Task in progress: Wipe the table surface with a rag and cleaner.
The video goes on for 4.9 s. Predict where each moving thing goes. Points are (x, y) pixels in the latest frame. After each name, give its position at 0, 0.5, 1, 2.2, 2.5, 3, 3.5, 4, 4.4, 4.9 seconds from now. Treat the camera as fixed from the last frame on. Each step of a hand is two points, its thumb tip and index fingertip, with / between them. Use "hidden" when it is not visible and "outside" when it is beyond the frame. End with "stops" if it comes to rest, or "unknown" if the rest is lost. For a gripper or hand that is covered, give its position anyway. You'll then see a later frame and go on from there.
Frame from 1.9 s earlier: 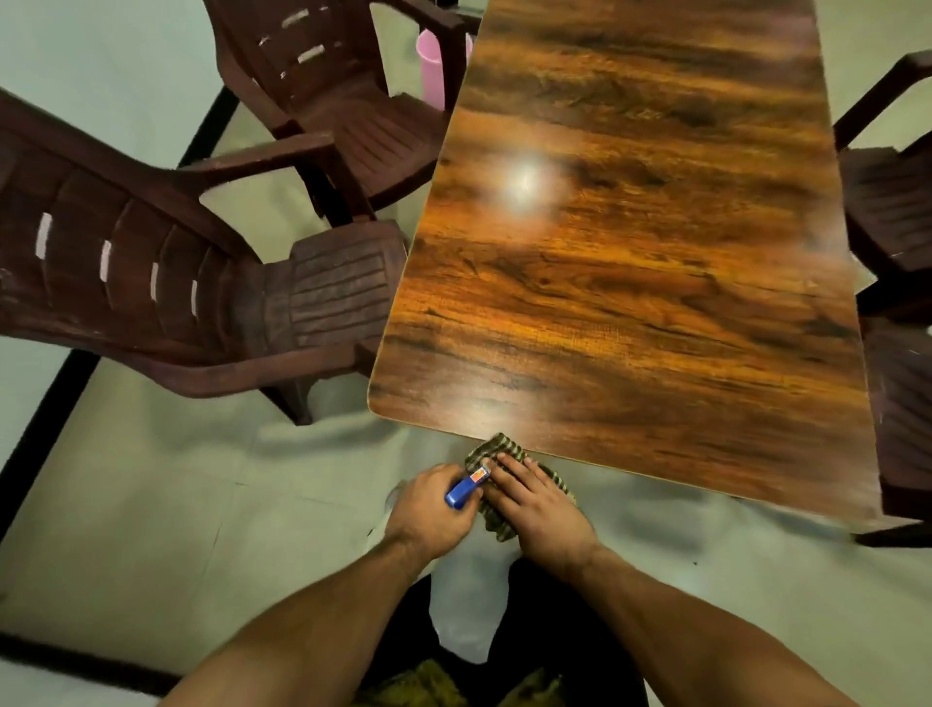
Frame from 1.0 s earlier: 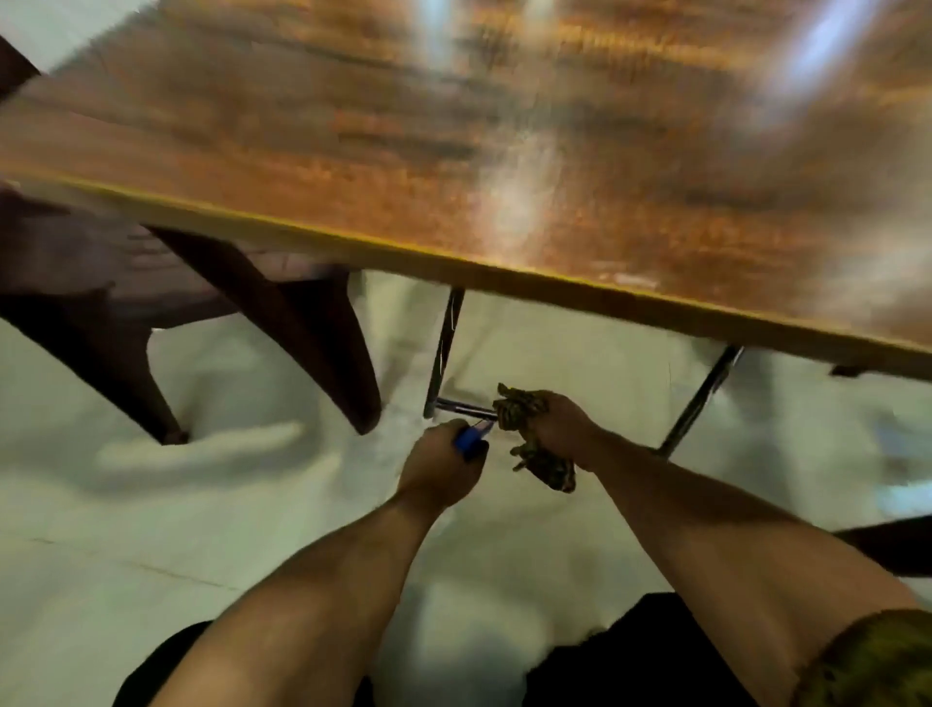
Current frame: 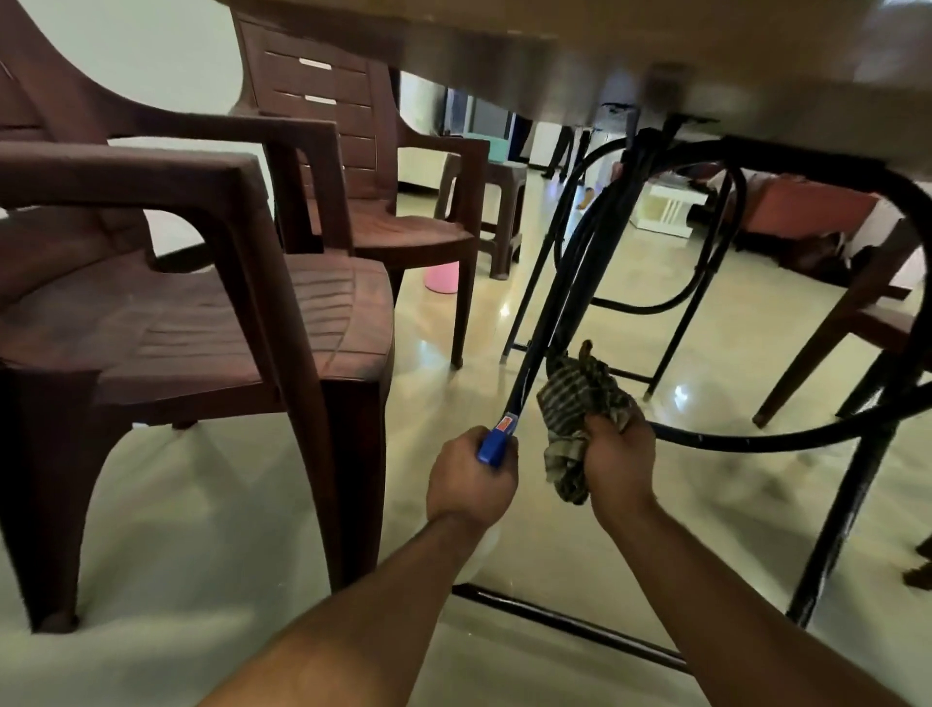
spray bottle with blue nozzle: (495, 443) (488, 457) (482, 470) (440, 589) (419, 622) (409, 639) (394, 628) (424, 635) (590, 693) (632, 689)
green checkered rag: (575, 415) (518, 389) (512, 415) (471, 493) (452, 555) (467, 611) (444, 608) (466, 639) outside (691, 667)
left hand: (515, 435)/(506, 453) (505, 451)/(496, 466) (496, 468)/(489, 481) (456, 588)/(447, 600) (433, 627)/(430, 632) (426, 640)/(423, 642) (411, 632)/(408, 640) (441, 638)/(439, 639) (613, 706)/outside (648, 695)/outside
right hand: (585, 414)/(581, 392) (543, 427)/(517, 369) (538, 466)/(516, 390) (500, 525)/(479, 470) (486, 578)/(460, 524) (429, 659)/(415, 610) (440, 608)/(435, 601) (457, 642)/(445, 642) outside outside/(711, 646)

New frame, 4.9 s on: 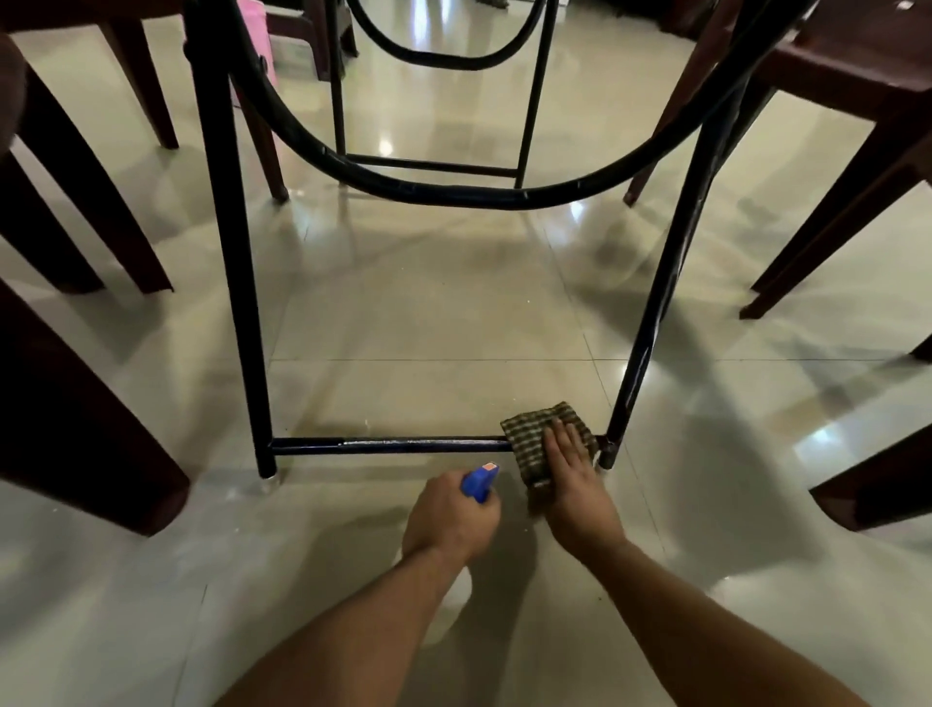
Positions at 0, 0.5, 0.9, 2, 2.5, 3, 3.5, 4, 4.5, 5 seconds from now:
spray bottle with blue nozzle: (478, 484) (413, 486) (322, 483) (418, 484) (558, 480) (566, 449) (589, 427) (630, 351) (635, 287) (624, 281)
green checkered rag: (542, 445) (484, 448) (392, 452) (583, 465) (658, 491) (612, 455) (628, 421) (663, 360) (653, 357) (659, 263)
left hand: (494, 484)/(484, 500) (429, 483)/(419, 502) (338, 481)/(329, 497) (441, 492)/(429, 509) (573, 487)/(557, 505) (585, 451)/(576, 468) (605, 427)/(598, 445) (653, 354)/(646, 383) (657, 289)/(650, 318) (654, 277)/(645, 297)
right hand: (545, 479)/(560, 420) (500, 489)/(509, 421) (404, 489)/(403, 425) (585, 513)/(575, 457) (644, 487)/(651, 479) (569, 468)/(594, 459) (583, 441)/(605, 421) (579, 432)/(641, 361) (632, 439)/(634, 359) (663, 341)/(632, 287)

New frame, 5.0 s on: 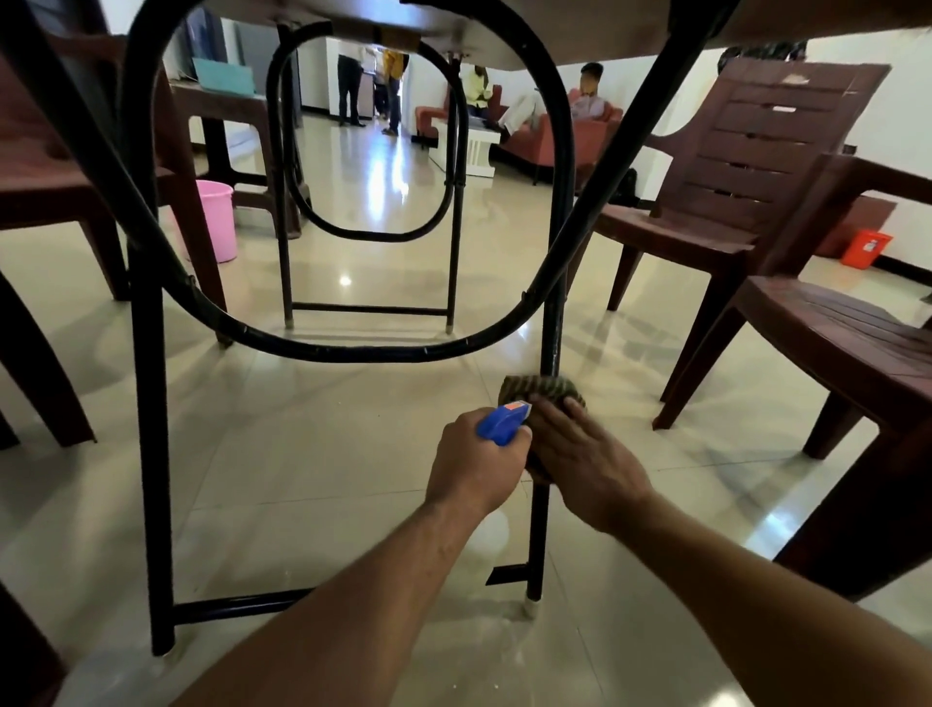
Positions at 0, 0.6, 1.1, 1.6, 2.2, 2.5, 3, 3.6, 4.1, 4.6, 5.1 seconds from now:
spray bottle with blue nozzle: (502, 424) (499, 415) (476, 412) (463, 422) (430, 478) (392, 534) (303, 634) hidden hidden hidden outside
green checkered rag: (540, 402) (554, 398) (546, 317) (544, 306) (528, 559) (464, 561) (419, 632) hidden hidden outside outside
left hand: (526, 420)/(521, 437) (523, 408)/(513, 438) (500, 405)/(497, 421) (488, 417)/(483, 433) (450, 477)/(428, 507) (413, 532)/(395, 561) (317, 664)/(303, 685) unknown
right hand: (553, 470)/(521, 424) (544, 434)/(557, 361) (518, 382)/(553, 296) (534, 350)/(536, 276) (529, 608)/(500, 575) (460, 588)/(445, 550) (448, 600)/(423, 594) unknown

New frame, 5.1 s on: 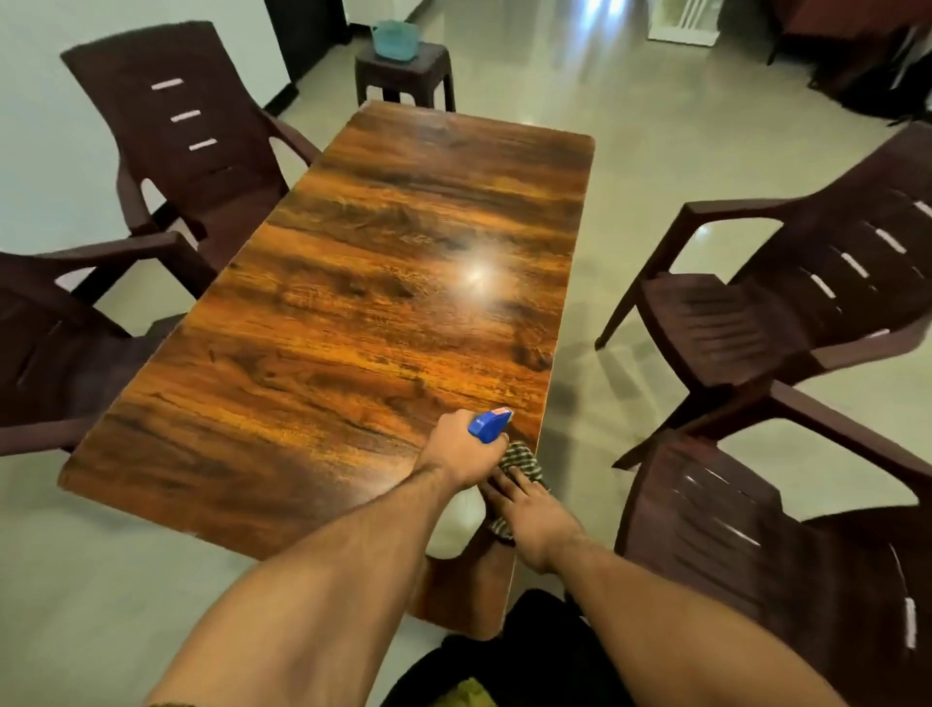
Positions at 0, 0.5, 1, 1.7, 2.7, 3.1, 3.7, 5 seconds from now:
spray bottle with blue nozzle: (488, 427) (476, 317) (521, 209) (539, 107) (509, 61) (491, 92) (462, 114) (418, 245)
green checkered rag: (515, 478) (525, 319) (543, 245) (570, 154) (536, 95) (494, 93) (452, 116) (411, 240)
left hand: (502, 434)/(488, 454) (492, 316)/(484, 332) (533, 212)/(530, 220) (551, 99)/(548, 115) (511, 58)/(517, 62) (489, 87)/(493, 85) (457, 109)/(460, 110) (412, 241)/(418, 241)
right hand: (505, 526)/(484, 469) (530, 347)/(513, 313) (563, 255)/(532, 239) (594, 156)/(562, 145) (530, 88)/(519, 99) (488, 88)/(484, 99) (451, 111)/(447, 122) (406, 239)/(408, 242)

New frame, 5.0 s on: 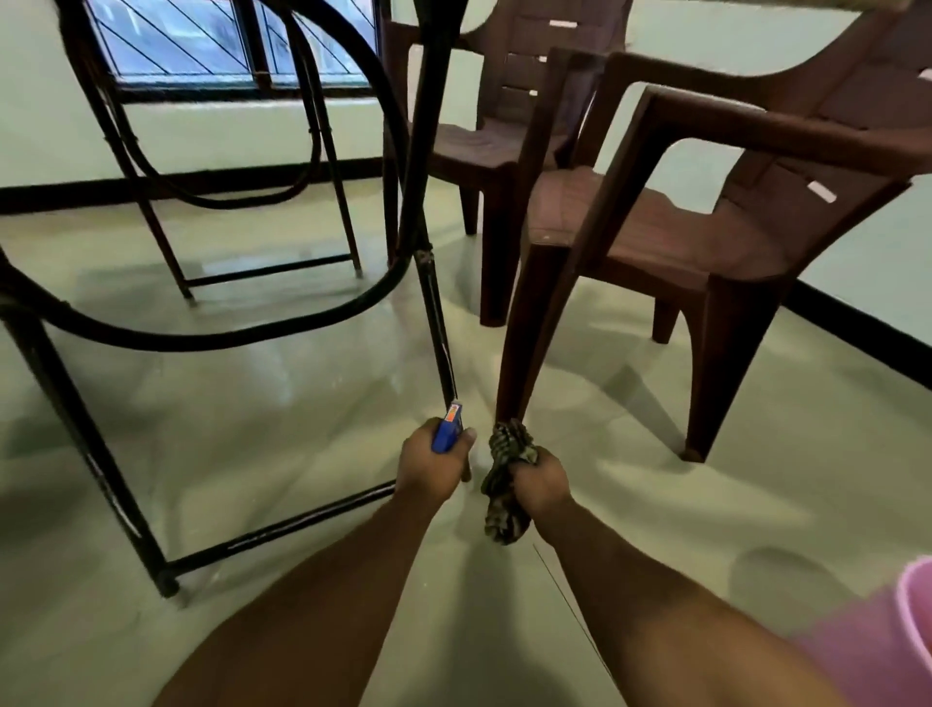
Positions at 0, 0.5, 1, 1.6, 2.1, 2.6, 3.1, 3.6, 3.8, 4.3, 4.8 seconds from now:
spray bottle with blue nozzle: (447, 431) (424, 395) (409, 345) (401, 380) (392, 395) (403, 449) (400, 460) (376, 466) (374, 470) (366, 489) (342, 512)
green checkered rag: (507, 478) (468, 411) (449, 296) (423, 332) (436, 384) (440, 423) (461, 491) (445, 464) (402, 503) (422, 471) (474, 462)
left hand: (472, 430)/(461, 444) (449, 391)/(438, 406) (429, 344)/(425, 357) (426, 376)/(416, 392) (410, 395)/(401, 409) (422, 447)/(414, 456) (420, 457)/(411, 468) (395, 463)/(384, 477) (393, 467)/(385, 479) (384, 486)/(379, 489) (360, 506)/(353, 513)
right hand: (511, 457)/(501, 462) (471, 393)/(469, 390) (444, 297)/(437, 292) (426, 346)/(422, 318) (433, 388)/(432, 381) (448, 427)/(435, 416) (458, 478)/(454, 483) (427, 475)/(436, 440) (402, 507)/(376, 476) (436, 494)/(421, 454) (464, 481)/(480, 463)

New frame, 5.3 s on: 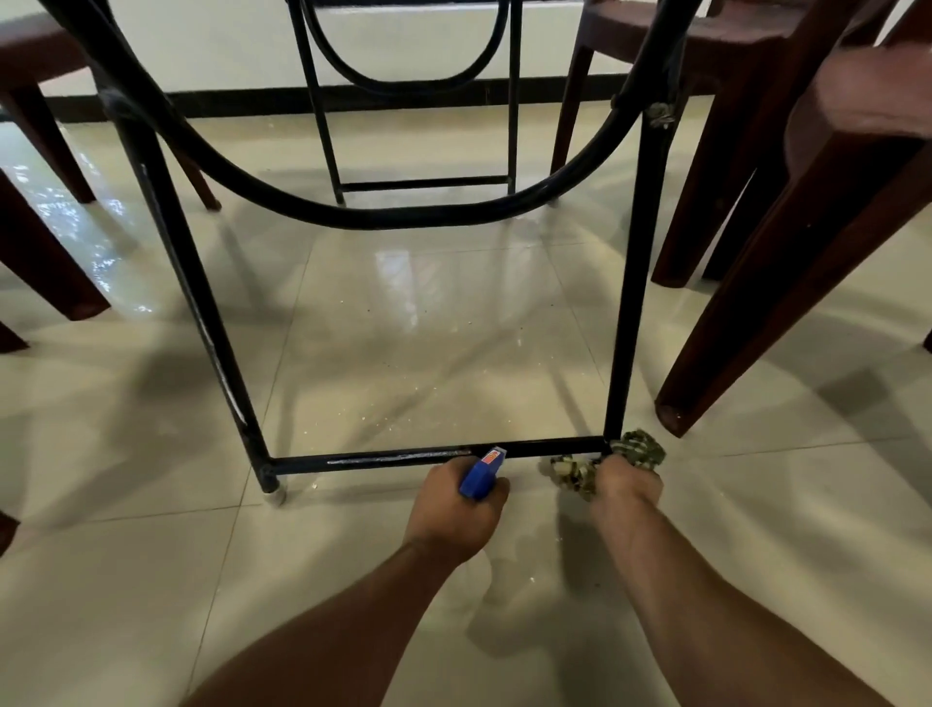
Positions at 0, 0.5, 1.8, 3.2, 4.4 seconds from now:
spray bottle with blue nozzle: (481, 477) (379, 495) (233, 508) (144, 491) (127, 372)
green checkered rag: (617, 461) (461, 447) (335, 462) (253, 455) (231, 306)
left hand: (506, 478)/(493, 483) (404, 493)/(392, 496) (260, 505)/(252, 517) (177, 485)/(165, 505) (158, 354)/(169, 380)
right hand: (600, 459)/(610, 464) (449, 482)/(452, 418) (322, 492)/(315, 428) (242, 481)/(265, 441) (196, 328)/(223, 315)

